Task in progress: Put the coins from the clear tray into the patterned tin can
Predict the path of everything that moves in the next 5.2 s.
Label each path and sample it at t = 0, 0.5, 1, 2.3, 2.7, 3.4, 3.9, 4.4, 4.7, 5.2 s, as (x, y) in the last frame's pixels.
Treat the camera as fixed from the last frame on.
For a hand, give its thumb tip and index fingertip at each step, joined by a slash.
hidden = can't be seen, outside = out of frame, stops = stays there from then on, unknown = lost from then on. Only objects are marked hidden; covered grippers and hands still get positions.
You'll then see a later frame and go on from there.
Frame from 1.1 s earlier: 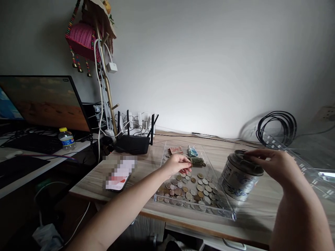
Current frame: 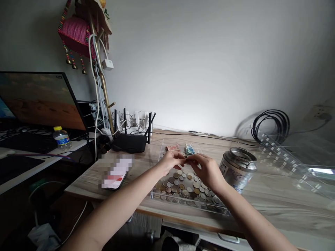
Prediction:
handful of coins: hidden hidden hidden hidden hidden hidden (176, 167) (177, 167) (178, 174) (176, 166)
coin: (186, 160) (240, 151) hidden hidden hidden hidden hidden hidden hidden hidden
left hand: (189, 160)/(187, 160) (187, 166)/(188, 167) (187, 165)/(188, 168) (181, 160)/(185, 160) (182, 161)/(185, 162) (184, 158)/(186, 168) (184, 162)/(179, 167) (185, 162)/(180, 168) (184, 158)/(185, 172) (184, 161)/(179, 167)
right hand: (192, 161)/(186, 160) (246, 153)/(245, 150) (240, 154)/(237, 152) (182, 199)/(167, 187) (184, 199)/(169, 189) (184, 186)/(182, 185) (196, 185)/(189, 173) (204, 198)/(198, 196) (189, 185)/(188, 182) (192, 177)/(189, 171)

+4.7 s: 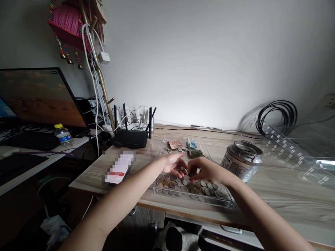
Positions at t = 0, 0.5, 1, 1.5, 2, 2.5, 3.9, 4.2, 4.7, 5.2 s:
handful of coins: (181, 169) (179, 161) (179, 160) (179, 159) (180, 162) (180, 164) (179, 162) (179, 162) stops
coin: hidden hidden hidden (229, 139) (246, 146) (245, 146) hidden hidden hidden hidden
left hand: (186, 153)/(187, 167) (187, 155)/(182, 162) (184, 157)/(183, 160) (181, 155)/(183, 157) (186, 158)/(186, 159) (190, 160)/(186, 162) (185, 158)/(184, 160) (185, 159)/(186, 161) (185, 161)/(187, 160) (190, 158)/(191, 158)
right hand: (192, 180)/(190, 177) (195, 172)/(192, 166) (199, 181)/(194, 178) (231, 144)/(231, 140) (249, 147)/(249, 145) (248, 146)/(246, 144) (247, 143)/(249, 142) (245, 146)/(244, 145) (228, 144)/(224, 139) (190, 162)/(187, 165)

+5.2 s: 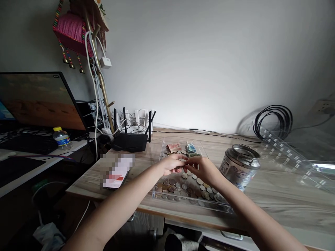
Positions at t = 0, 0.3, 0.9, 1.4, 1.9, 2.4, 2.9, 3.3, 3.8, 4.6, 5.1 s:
handful of coins: (178, 168) (181, 167) (179, 166) (178, 165) (179, 170) (179, 167) (179, 167) (178, 168) (179, 169) (181, 162) (182, 165)
coin: hidden (193, 157) (241, 148) hidden hidden hidden hidden hidden hidden hidden hidden
coin: hidden hidden hidden hidden (187, 164) (249, 149) (242, 150) hidden hidden hidden hidden
coin: hidden hidden hidden hidden hidden hidden hidden hidden (188, 165) (242, 150) hidden
left hand: (189, 162)/(190, 161) (188, 160)/(191, 166) (183, 165)/(188, 164) (182, 163)/(185, 161) (190, 164)/(192, 166) (184, 169)/(187, 163) (187, 164)/(189, 165) (189, 162)/(187, 164) (190, 160)/(190, 169) (187, 167)/(187, 163) (188, 165)/(189, 162)
right hand: (189, 165)/(186, 168) (199, 158)/(195, 158) (244, 150)/(242, 148) (237, 143)/(234, 139) (189, 165)/(186, 167) (250, 150)/(251, 148) (244, 151)/(243, 149) (220, 153)/(217, 149) (190, 164)/(187, 166) (245, 151)/(243, 149) (195, 163)/(191, 161)

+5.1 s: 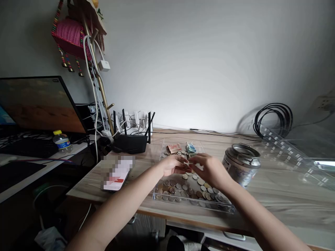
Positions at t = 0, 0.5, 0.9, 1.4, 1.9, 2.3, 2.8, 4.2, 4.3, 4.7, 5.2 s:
coin: hidden (205, 150) (240, 148) (239, 149) hidden hidden hidden hidden hidden hidden hidden
right hand: (194, 163)/(191, 162) (212, 153)/(208, 151) (244, 150)/(243, 148) (241, 149)/(239, 148) (187, 165)/(184, 166) (238, 144)/(241, 142) (244, 149)/(243, 149) (246, 150)/(244, 149) (246, 150)/(243, 149) (247, 143)/(246, 140) (189, 164)/(187, 162)

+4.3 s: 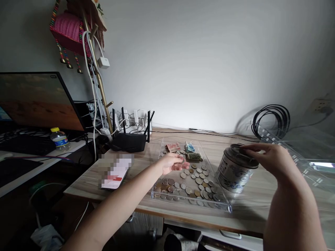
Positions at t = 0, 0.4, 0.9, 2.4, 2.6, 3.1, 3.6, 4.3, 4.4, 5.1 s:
coin: hidden hidden (184, 161) (236, 149) (235, 149) hidden hidden hidden hidden hidden
coin: hidden hidden hidden hidden hidden hidden hidden (239, 139) (241, 139) (236, 148)
left hand: (184, 161)/(184, 160) (186, 161)/(184, 162) (188, 160)/(187, 164) (182, 160)/(187, 161) (182, 159)/(187, 161) (179, 148)/(187, 159) (179, 148)/(190, 160) (181, 150)/(190, 161) (183, 151)/(190, 162) (183, 154)/(189, 163)
right hand: (244, 150)/(242, 149) (246, 143)/(245, 140) (187, 163)/(186, 161) (241, 151)/(238, 148) (239, 150)/(236, 148) (198, 158)/(193, 152) (184, 169)/(182, 169) (238, 142)/(241, 140) (241, 141)/(244, 138) (241, 150)/(238, 147)

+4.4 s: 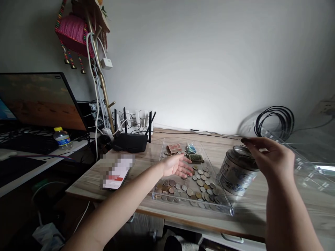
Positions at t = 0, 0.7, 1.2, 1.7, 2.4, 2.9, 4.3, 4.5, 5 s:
handful of coins: hidden hidden hidden hidden (208, 191) (211, 194) (177, 168) (176, 169) (178, 174)
coin: (244, 141) (240, 150) hidden hidden hidden hidden hidden hidden hidden
left hand: (185, 152)/(192, 163) (185, 155)/(191, 164) (187, 158)/(191, 164) (180, 153)/(183, 155) (181, 155)/(184, 156) (182, 157)/(185, 158) (187, 163)/(184, 169) (187, 163)/(184, 170) (187, 159)/(186, 174)
right hand: (245, 143)/(248, 140) (245, 153)/(242, 149) (244, 153)/(241, 150) (192, 181)/(184, 170) (221, 204)/(203, 189) (220, 199)/(209, 195) (212, 198)/(202, 195) (213, 201)/(206, 200) (179, 166)/(178, 169)

